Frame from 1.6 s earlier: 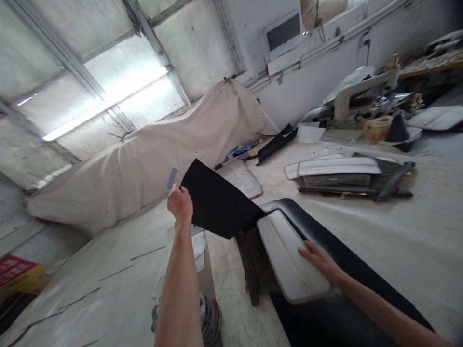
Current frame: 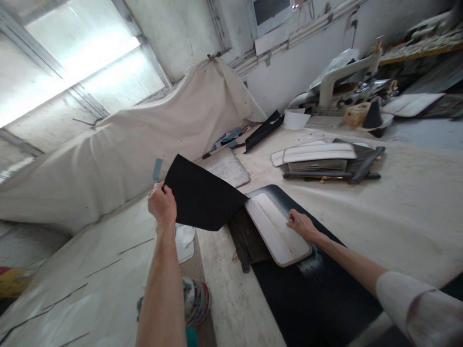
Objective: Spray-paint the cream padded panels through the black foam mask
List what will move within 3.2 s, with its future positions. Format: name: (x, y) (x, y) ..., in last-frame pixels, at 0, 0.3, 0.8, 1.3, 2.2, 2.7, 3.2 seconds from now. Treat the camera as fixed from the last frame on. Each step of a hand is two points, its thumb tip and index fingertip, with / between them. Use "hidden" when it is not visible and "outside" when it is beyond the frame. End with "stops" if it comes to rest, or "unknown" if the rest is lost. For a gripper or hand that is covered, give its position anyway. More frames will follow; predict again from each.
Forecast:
black foam mask sheet: (205, 196) (202, 199) (205, 205) (291, 280) (294, 276) stops
left hand: (165, 187)/(166, 185) (164, 189)/(166, 186) (169, 197)/(172, 193) (242, 276)/(248, 267) (245, 253)/(238, 246) stops
right hand: (289, 222)/(289, 219) (282, 225)/(280, 221) (268, 226)/(272, 227) (273, 223)/(276, 225) (272, 242)/(264, 232) (275, 236)/(266, 233) (275, 239)/(267, 234)

